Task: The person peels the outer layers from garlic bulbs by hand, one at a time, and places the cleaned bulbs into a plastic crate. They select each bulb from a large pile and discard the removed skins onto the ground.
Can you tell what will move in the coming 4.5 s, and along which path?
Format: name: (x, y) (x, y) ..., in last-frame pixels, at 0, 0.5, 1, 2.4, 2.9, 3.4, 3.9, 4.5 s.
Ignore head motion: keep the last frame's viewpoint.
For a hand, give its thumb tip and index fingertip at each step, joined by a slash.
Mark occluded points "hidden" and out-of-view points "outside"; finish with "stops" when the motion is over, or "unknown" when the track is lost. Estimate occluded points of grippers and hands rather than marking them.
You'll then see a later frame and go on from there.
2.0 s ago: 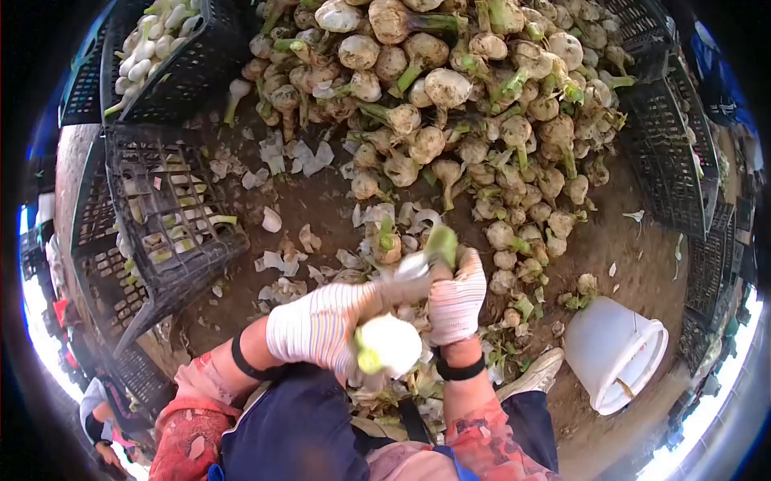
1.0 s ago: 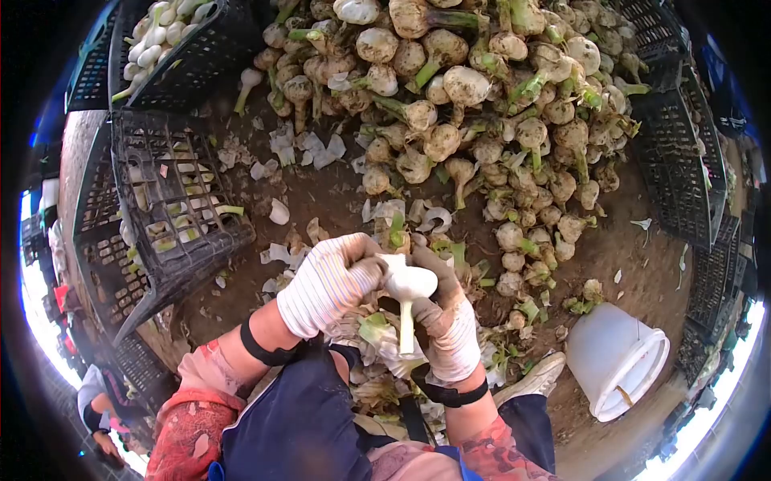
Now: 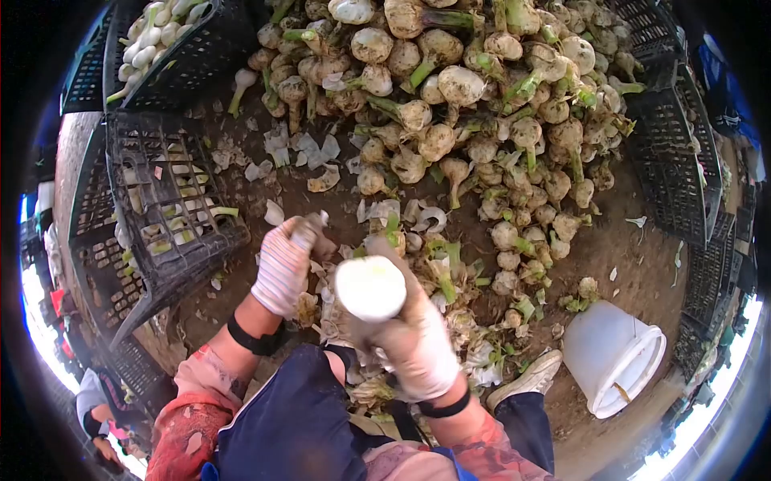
garlic bulb with green stalk: (383, 246) (378, 249) (376, 278) (404, 297) (404, 273) (395, 268) (98, 246) hidden
small garlic bulb with green stalk: (370, 180) (370, 180) (370, 180) (370, 180) (370, 180) (370, 180) (370, 175) (352, 244)
left hand: (323, 219)/(327, 239) (356, 263)/(358, 214) (385, 309)/(388, 233) (403, 349)/(417, 263) (387, 289)/(389, 257) (355, 227)/(370, 247) (324, 226)/(329, 224) (365, 267)/(362, 219)
right hand: (355, 338)/(352, 259) (388, 256)/(399, 236) (390, 274)/(393, 249) (373, 305)/(366, 281) (398, 295)/(409, 255) (385, 291)/(402, 239) (363, 213)/(357, 173) (393, 242)/(395, 213)

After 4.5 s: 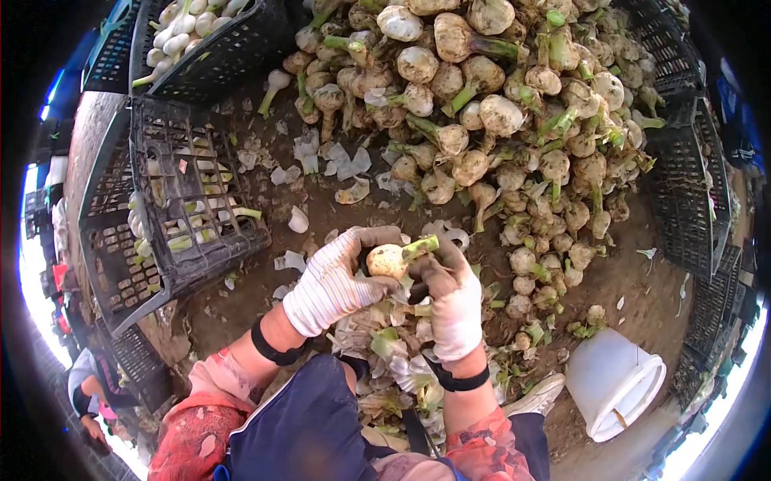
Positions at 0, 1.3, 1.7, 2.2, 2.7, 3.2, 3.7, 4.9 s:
small garlic bulb with green stalk: (387, 262) (398, 290) (413, 290) (418, 301) (432, 298) (412, 317) (436, 293) (409, 312)
left hand: (397, 286)/(395, 237) (385, 254)/(430, 267) (417, 316)/(420, 263) (411, 335)/(423, 272) (398, 303)/(414, 283) (368, 251)/(375, 249) (423, 321)/(432, 294) (411, 340)/(427, 272)
right hand: (424, 263)/(426, 234) (413, 291)/(408, 276) (427, 303)/(431, 285) (428, 312)/(432, 266) (433, 311)/(433, 279) (418, 338)/(396, 313) (428, 318)/(416, 284) (427, 306)/(427, 301)

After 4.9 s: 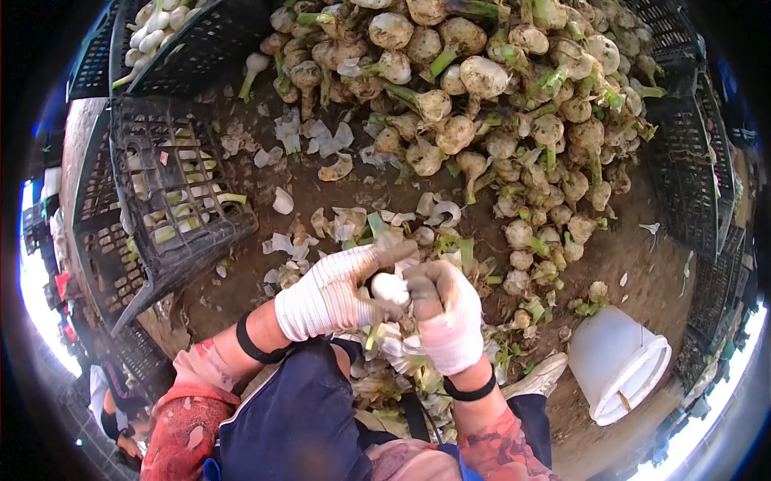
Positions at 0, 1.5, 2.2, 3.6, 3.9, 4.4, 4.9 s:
garlic bulb with brownish stalk: (471, 164) (417, 265) (403, 263) (425, 266) (424, 271) (415, 271) (303, 288)
left hand: (397, 321)/(411, 247) (418, 294)/(438, 224) (410, 299)/(414, 219) (398, 286)/(408, 250) (398, 283)/(403, 262) (374, 239)/(382, 249) (301, 285)/(315, 207)
right hand: (411, 283)/(412, 278) (442, 257)/(425, 246) (431, 268)/(415, 261) (421, 286)/(427, 246) (423, 290)/(427, 256) (407, 293)/(415, 247) (468, 289)/(492, 256)

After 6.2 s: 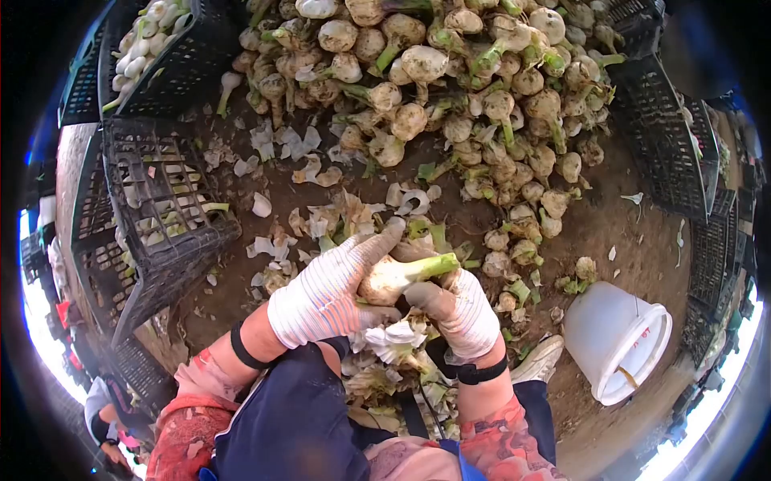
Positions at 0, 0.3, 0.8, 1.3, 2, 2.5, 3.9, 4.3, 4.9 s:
garlic bulb with thick green stalk: (381, 281) (373, 277) (374, 272) (388, 294) (388, 268) (389, 268) (369, 252) (356, 264) (74, 251)
left hand: (390, 318)/(397, 225) (370, 283)/(402, 265) (374, 305)/(387, 225) (373, 326)/(389, 254) (353, 257)/(358, 242) (349, 273)/(351, 264) (338, 266)/(354, 213) (335, 257)/(349, 228) (84, 292)/(100, 235)
right hand: (410, 287)/(395, 260) (403, 279)/(396, 254) (406, 268)/(403, 253) (371, 268)/(364, 241) (381, 288)/(388, 241) (394, 288)/(381, 245) (382, 275)/(380, 267) (443, 244)/(444, 239) (503, 244)/(521, 226)

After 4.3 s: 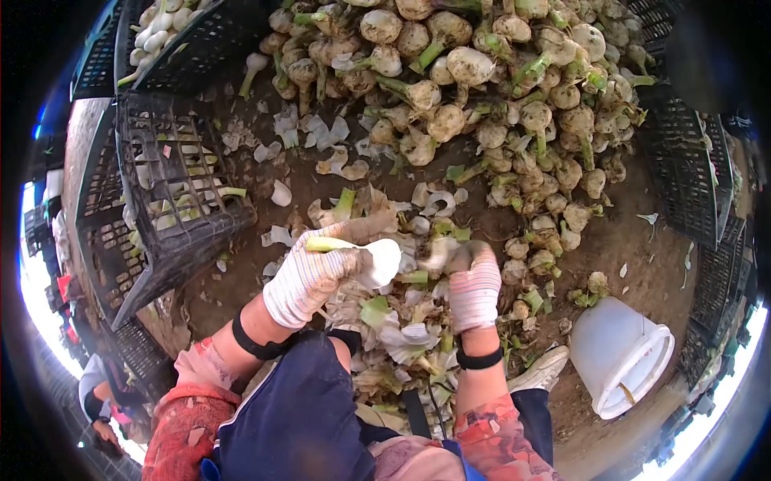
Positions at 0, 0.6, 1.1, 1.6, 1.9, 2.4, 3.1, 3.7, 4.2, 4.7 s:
garlic bulb with thick green stalk: (377, 262) (79, 233) hidden hidden hidden hidden hidden hidden hidden hidden
small garlic bulb with thin stalk: (517, 248) (523, 252) (441, 278) (425, 279) (411, 271) (412, 304) (402, 279) (414, 295) (422, 274) (416, 282)
left hand: (365, 258)/(378, 227) (88, 281)/(108, 218) (439, 309)/(460, 242) (437, 324)/(445, 238) (420, 261)/(438, 247) (417, 344)/(435, 278) (399, 302)/(414, 246) (415, 327)/(426, 266) (394, 293)/(407, 266) (388, 285)/(394, 281)
right hand: (468, 249)/(468, 244) (525, 254)/(544, 238) (474, 267)/(457, 252) (458, 280)/(442, 259) (435, 289)/(432, 265) (444, 264)/(443, 245) (437, 285)/(441, 256) (441, 256)/(451, 240) (420, 295)/(435, 255) (410, 302)/(420, 267)

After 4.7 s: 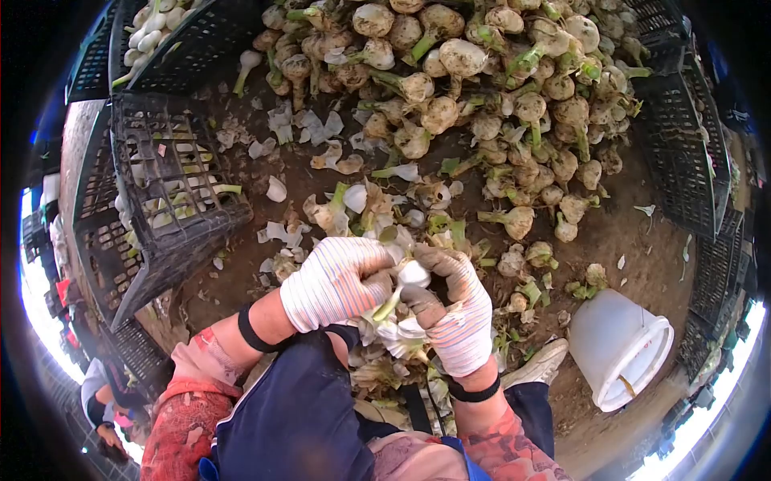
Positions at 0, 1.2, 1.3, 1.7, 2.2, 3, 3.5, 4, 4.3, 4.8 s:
small garlic bulb with thin stalk: (412, 274) (170, 69) (139, 9) hidden hidden hidden hidden hidden hidden hidden
garlic bulb with ragged skin: (540, 254) (540, 254) (543, 255) (455, 270) (422, 263) (402, 255) (400, 245) (403, 263) (409, 295) (407, 244)
left hand: (383, 277)/(389, 273) (181, 85)/(209, 71) (93, 74)/(144, 34) (441, 310)/(471, 232) (430, 299)/(440, 228) (410, 254)/(412, 228) (418, 281)/(419, 224) (411, 301)/(419, 226) (413, 327)/(436, 239) (397, 261)/(404, 215)
right hand: (406, 295)/(415, 259) (547, 268)/(565, 247) (546, 263)/(559, 246) (499, 267)/(489, 250) (445, 275)/(442, 239) (430, 267)/(434, 245) (434, 248)/(434, 234) (426, 281)/(435, 237) (443, 248)/(444, 232) (425, 266)/(433, 252)

